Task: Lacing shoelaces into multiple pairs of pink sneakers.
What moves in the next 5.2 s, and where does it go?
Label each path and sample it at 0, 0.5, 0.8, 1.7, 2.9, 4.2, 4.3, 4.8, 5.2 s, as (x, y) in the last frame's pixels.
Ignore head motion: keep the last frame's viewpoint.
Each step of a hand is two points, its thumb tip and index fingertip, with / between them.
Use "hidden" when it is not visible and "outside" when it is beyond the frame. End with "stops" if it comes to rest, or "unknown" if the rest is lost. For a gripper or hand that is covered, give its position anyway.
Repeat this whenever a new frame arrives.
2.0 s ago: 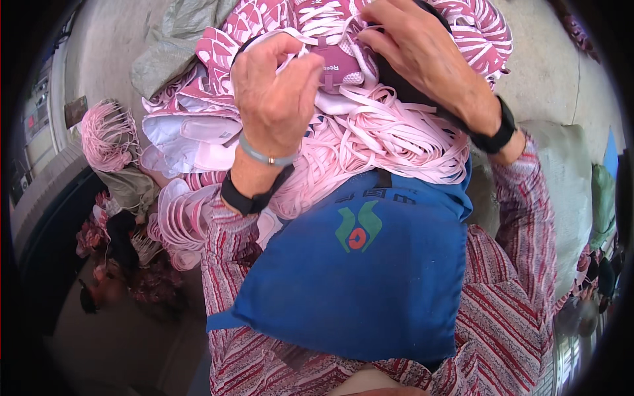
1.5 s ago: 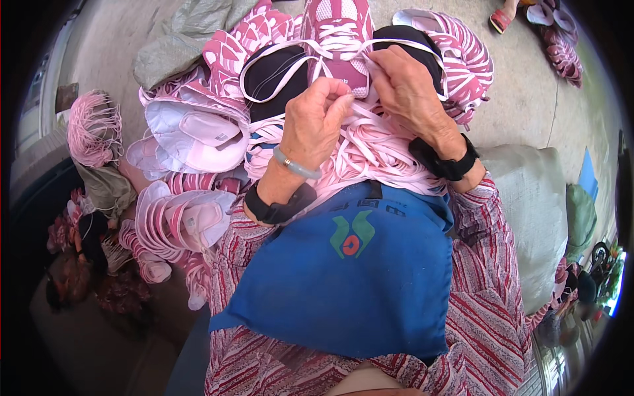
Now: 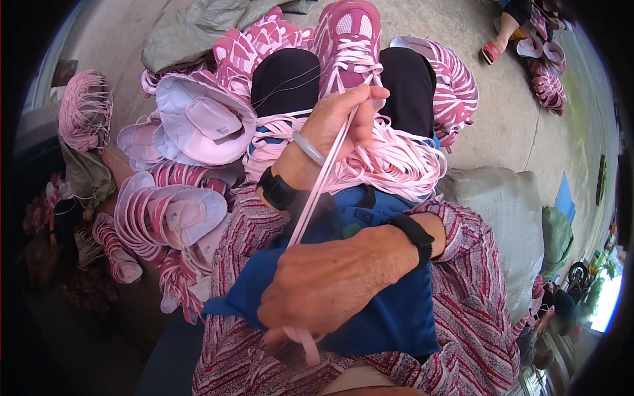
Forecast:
pink Reebok sneaker upper: (351, 51) (347, 61) (346, 59) (347, 61) (349, 62) (355, 69) (355, 68) (352, 70) (350, 71)
light pink shoelace: (349, 84) (345, 83) (350, 79) (349, 67) (354, 65) (352, 68) (353, 67) (349, 68) (348, 69)
left hand: (360, 87)/(384, 102) (327, 142)/(325, 124) (363, 176)/(369, 194) (129, 99)/(137, 84) (322, 70)/(317, 69) (314, 73)/(310, 78) (313, 75)/(310, 80) (309, 77)/(306, 82) (302, 77)/(299, 82)
right hand: (304, 337)/(301, 317) (379, 130)/(369, 130) (359, 102)/(330, 104) (432, 38)/(432, 36) (397, 81)/(398, 81) (390, 83)/(393, 82) (389, 82)/(392, 80) (389, 87)/(394, 85) (385, 86)/(389, 84)

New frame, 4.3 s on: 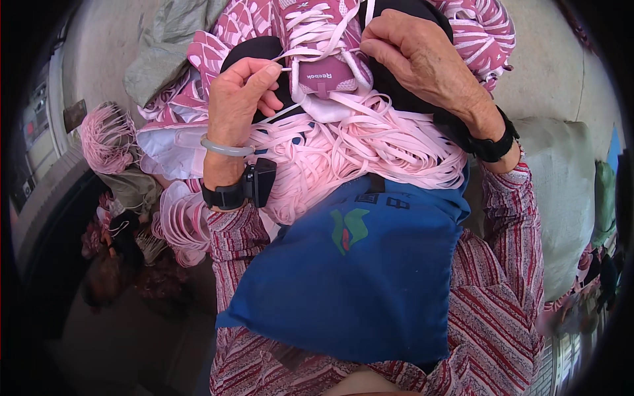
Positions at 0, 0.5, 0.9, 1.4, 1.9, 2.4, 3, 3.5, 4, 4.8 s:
pink Reebok sneaker upper: (322, 40) (319, 42) (318, 44) (313, 45) (317, 47) (327, 33) (328, 34) (314, 34) (311, 20) (283, 43)
light pink shoelace: (319, 40) (314, 42) (314, 44) (309, 46) (316, 46) (331, 33) (333, 32) (320, 37) (320, 23) (274, 70)
left hand: (277, 65)/(280, 67) (275, 67)/(277, 70) (267, 71)/(270, 74) (267, 73)/(269, 76) (279, 67)/(282, 69) (300, 55)/(299, 56) (308, 46)/(302, 43) (308, 66)/(298, 54) (299, 62)/(301, 47) (296, 99)/(301, 91)
right hand: (368, 45)/(373, 40) (370, 52)/(377, 47) (363, 53)/(371, 46) (351, 67)/(352, 55) (361, 74)/(380, 64) (383, 55)/(377, 40) (363, 56)/(359, 49) (330, 82)/(330, 71) (317, 64)/(317, 49) (330, 193)/(328, 192)

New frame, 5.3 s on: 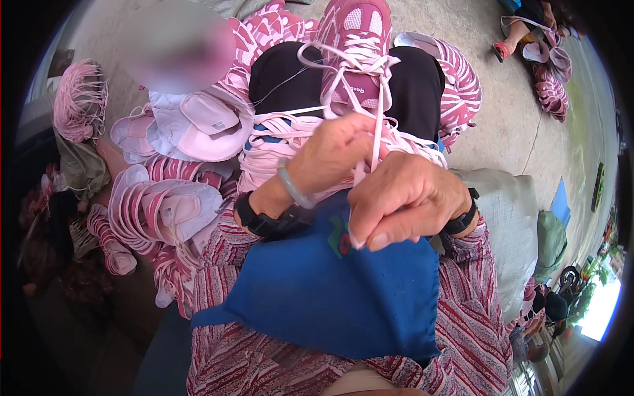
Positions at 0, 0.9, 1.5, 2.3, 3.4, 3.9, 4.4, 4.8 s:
pink Reebok sneaker upper: (358, 54) (361, 53) (362, 48) (357, 54) (354, 59) (360, 62) stops
left hand: (374, 129)/(380, 125) (393, 145)/(397, 167) (343, 61)/(353, 86) (307, 47)/(319, 53) (318, 80)/(322, 75) (329, 78)/(325, 73) (329, 77)/(324, 73) (338, 100)/(319, 83)
right hand: (366, 240)/(358, 235) (373, 103)/(351, 105) (411, 75)/(399, 81) (436, 67)/(432, 57) (410, 90)/(412, 84) (415, 94)/(416, 90) (410, 88)/(409, 87) (401, 92)/(401, 91)

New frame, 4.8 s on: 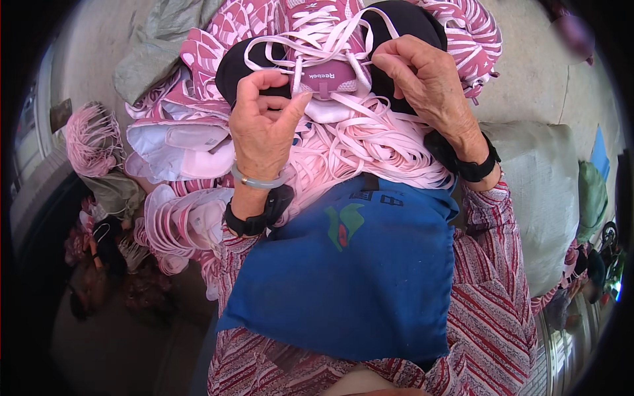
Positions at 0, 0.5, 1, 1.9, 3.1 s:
pink Reebok sneaker upper: (325, 45) (318, 42) (323, 43) (312, 37) (316, 18)
left hand: (308, 92)/(284, 79) (283, 81)/(279, 70) (297, 75)/(297, 66) (330, 85)/(329, 72) (273, 17)/(258, 8)
right hand: (380, 61)/(383, 58) (366, 63)/(372, 58) (374, 55)/(377, 42) (351, 97)/(364, 83) (343, 93)/(359, 82)

